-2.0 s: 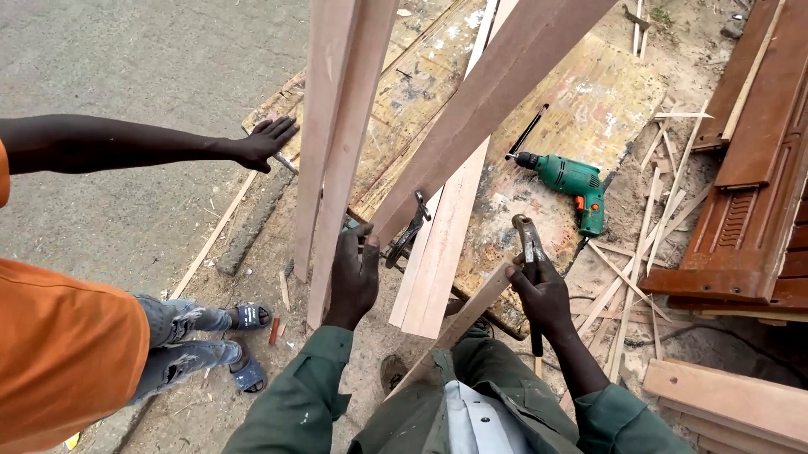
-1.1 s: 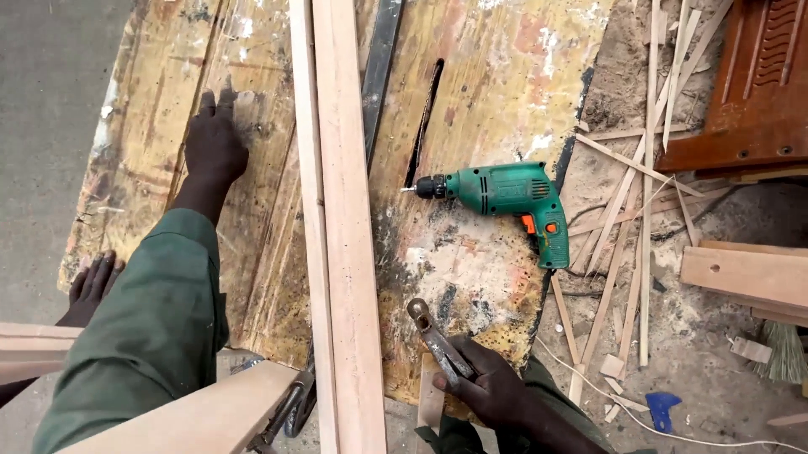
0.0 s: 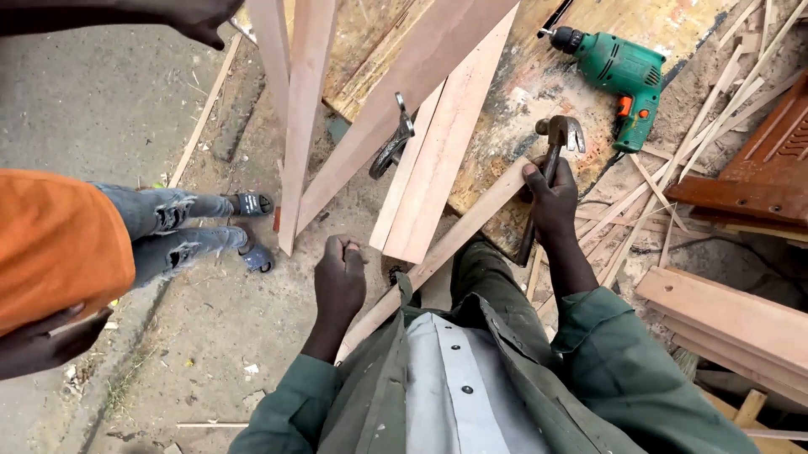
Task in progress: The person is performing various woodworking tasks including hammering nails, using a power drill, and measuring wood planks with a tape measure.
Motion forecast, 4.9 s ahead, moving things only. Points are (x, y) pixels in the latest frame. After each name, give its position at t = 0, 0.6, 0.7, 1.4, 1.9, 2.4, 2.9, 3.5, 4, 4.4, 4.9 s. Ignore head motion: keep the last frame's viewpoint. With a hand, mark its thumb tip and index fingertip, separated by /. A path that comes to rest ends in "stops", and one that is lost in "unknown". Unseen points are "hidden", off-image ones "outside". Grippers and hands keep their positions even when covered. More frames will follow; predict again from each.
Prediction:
claw hammer: (547, 177) (550, 183) (547, 181) (548, 177) (529, 196) (507, 212) (510, 220) (546, 306) (530, 302) (507, 287) (513, 283)
long thin wooden strip: (423, 271) (307, 369) (295, 366) (293, 363) (339, 328) (335, 321) (312, 343) (321, 347) (317, 342) (310, 344) (322, 343)
left hand: (352, 249)/(358, 247) (341, 307)/(330, 294) (338, 300)/(326, 287) (336, 291)/(323, 286) (318, 306)/(318, 321) (329, 322)/(329, 331) (479, 254)/(473, 239) (467, 261)/(470, 256) (465, 262)/(465, 260) stops
right hand: (527, 165)/(533, 165) (521, 188)/(528, 186) (523, 187)/(530, 185) (537, 184)/(542, 185) (526, 202)/(532, 201) (498, 218)/(507, 219) (495, 224)/(500, 224) (538, 306)/(532, 316) (540, 325)/(522, 345) (515, 308)/(507, 324) (521, 306)/(510, 323)

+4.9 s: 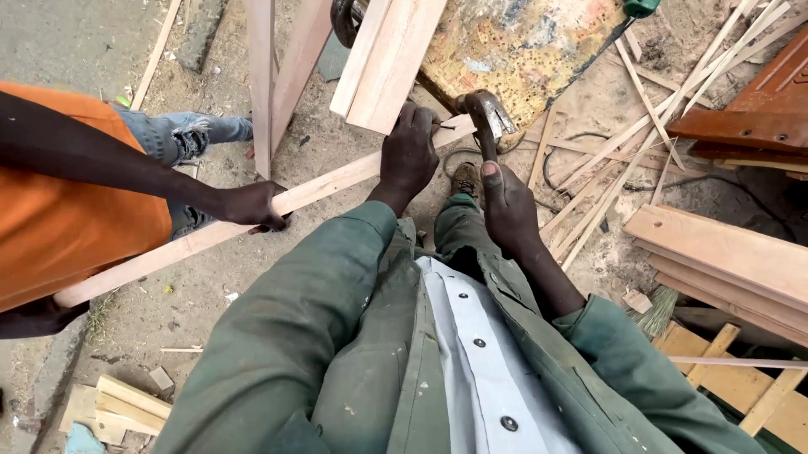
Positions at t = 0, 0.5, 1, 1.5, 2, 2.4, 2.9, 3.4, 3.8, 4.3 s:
claw hammer: (489, 149) (544, 179) (538, 202) (528, 210) (495, 200) (498, 194) (594, 207) (526, 66) (482, 5) (482, 5)
long thin wooden strip: (271, 206) (281, 199) (401, 194) (409, 183) (423, 159) (426, 152) (398, 178) (228, 175) stops
small metal nail: (447, 126) (445, 120) hidden hidden hidden hidden hidden (409, 165) hidden hidden
left hand: (434, 121)/(432, 121) (440, 125)/(435, 124) (433, 180)/(425, 182) (462, 179)/(447, 193) (460, 144)/(460, 157) (452, 127)/(450, 139) (431, 151)/(424, 160) (401, 181)/(396, 183) (417, 137)/(421, 117) (443, 39)/outside
right hand: (493, 158)/(481, 188) (543, 180)/(529, 209) (537, 210)/(523, 232) (540, 225)/(518, 248) (507, 212)/(485, 234) (497, 201)/(478, 220) (586, 217)/(583, 228) (517, 66)/(523, 83) outside outside

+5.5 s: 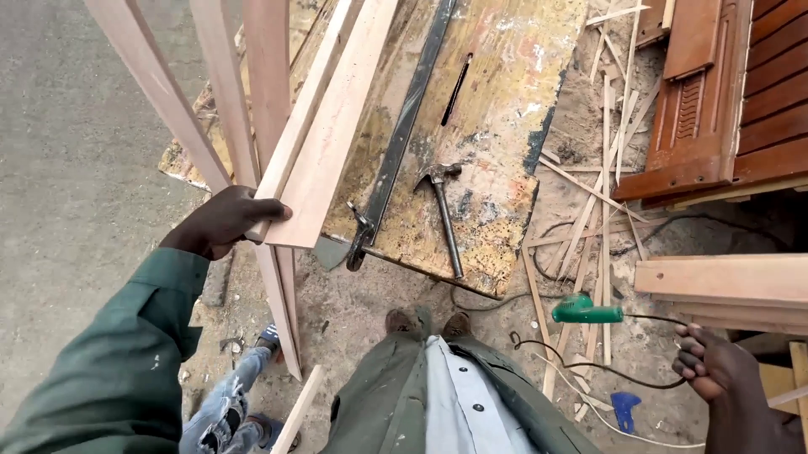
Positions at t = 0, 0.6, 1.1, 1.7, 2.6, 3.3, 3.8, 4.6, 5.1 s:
claw hammer: (444, 212) (444, 212) (444, 212) (444, 212) (444, 212) (444, 212) (444, 212) (444, 212) (452, 194)
green power drill: (583, 311) (589, 323) (603, 346) (585, 333) hidden hidden hidden hidden hidden
pair of pale wooden planks: (326, 107) (346, 101) (352, 52) stops
long dark metal bar: (412, 107) (412, 107) (412, 107) (412, 107) (412, 107) (412, 107) (414, 67) (423, 50) (420, 29)
black metal C-clamp: (360, 237) (360, 237) (360, 237) (357, 243) (355, 213) (361, 221) stops
left hand: (288, 210)/(253, 212) (292, 189)/(295, 194) (407, 159)/(412, 163) (371, 223)/(358, 218) (378, 216)/(344, 197) (374, 238)/(382, 236) (422, 134)/(397, 122) (408, 124)/(396, 113) (464, 159)/(455, 173)
right hand: (693, 323)/(677, 327) (727, 360)/(743, 376) (664, 366)/(662, 369) (551, 216)/(546, 216) (459, 206)/(473, 193) (435, 200)/(428, 198) outside outside unknown

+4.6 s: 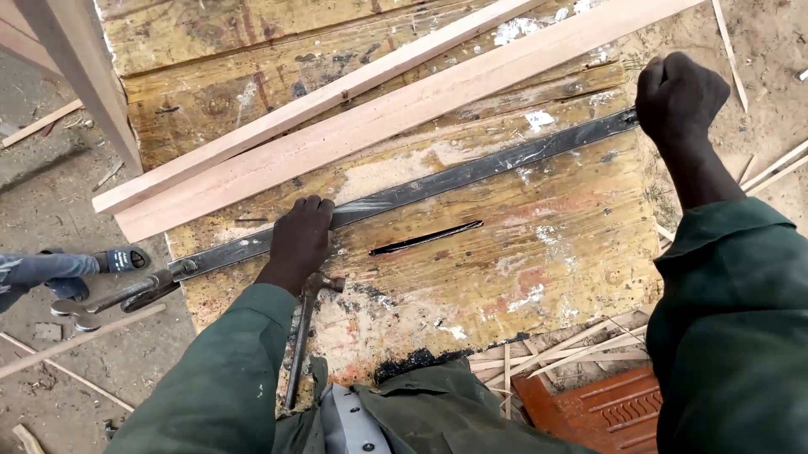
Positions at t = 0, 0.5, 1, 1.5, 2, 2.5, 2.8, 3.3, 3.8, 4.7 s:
claw hammer: (304, 328) (313, 310) (294, 166) stops
long dark metal bar: (423, 189) (431, 177) (431, 177) (427, 185) (421, 191) (432, 199) (400, 211) (378, 220) (364, 227) (347, 233)
black metal C-clamp: (133, 296) (133, 296) (133, 296) (133, 296) (133, 296) (133, 296) (110, 306) (106, 315) (80, 326) hidden
black metal C-clamp: hidden hidden (653, 90) (669, 110) (651, 133) stops
left hand: (325, 234)/(327, 213) (322, 322)/(304, 320) (292, 172)/(282, 170) (334, 229)/(334, 205) (349, 227)/(336, 206) (342, 233)/(327, 216) (311, 248)/(297, 225) (303, 252)/(288, 233) (300, 256)/(285, 238) (298, 260)/(283, 240)

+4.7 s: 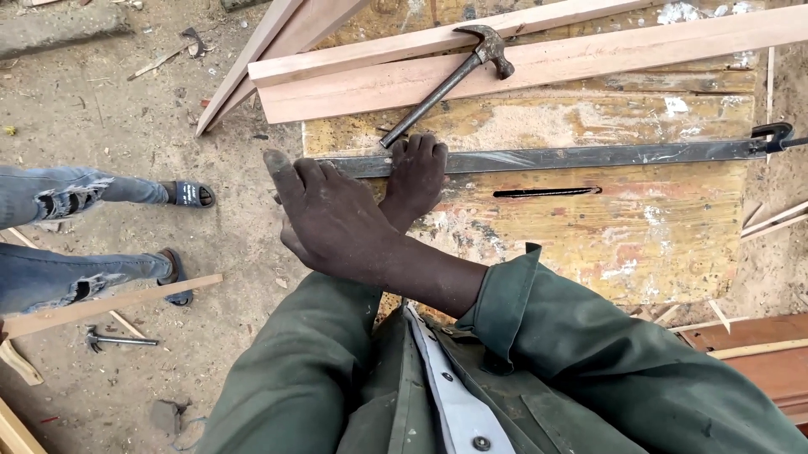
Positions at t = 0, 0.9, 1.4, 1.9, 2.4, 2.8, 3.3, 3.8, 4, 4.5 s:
long dark metal bar: (537, 159) (535, 178) (535, 178) (535, 178) (569, 167) (571, 167) (582, 170) (583, 175) (585, 178) (546, 192)
black metal C-clamp: hidden (280, 200) (308, 199) (287, 136) stops
left hand: (444, 182)/(439, 157) (304, 230)/(285, 228) (308, 156)/(307, 149) (290, 164)/(271, 150) (337, 199)/(335, 169) (330, 203)/(324, 170) (341, 203)/(329, 175) (338, 206)/(320, 175) (337, 208)/(320, 178) (325, 213)/(316, 183)
right hand: (288, 211)/(270, 171) (281, 215)/(284, 173) (279, 184)/(247, 176) (602, 186)/(605, 173) (699, 129)/(700, 159) (685, 141)/(699, 169) (701, 150)/(698, 174) (685, 149)/(714, 181) (688, 155)/(714, 181) (616, 275)/(612, 275)

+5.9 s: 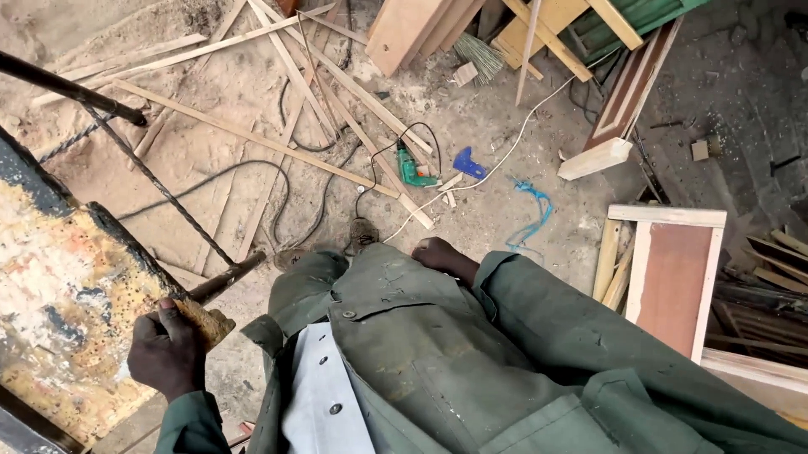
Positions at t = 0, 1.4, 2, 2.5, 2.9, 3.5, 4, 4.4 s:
left hand: (162, 301)/(169, 338) (178, 307)/(181, 335) (357, 304)/(347, 323) (360, 270)/(358, 262) (472, 174)/(455, 195) unknown
right hand: (413, 252)/(418, 262) (449, 354)/(442, 354) (514, 324)/(521, 334) (560, 294)/(557, 302) (636, 202)/(628, 215) (644, 120)/(641, 131) (661, 116)/(653, 127) outside

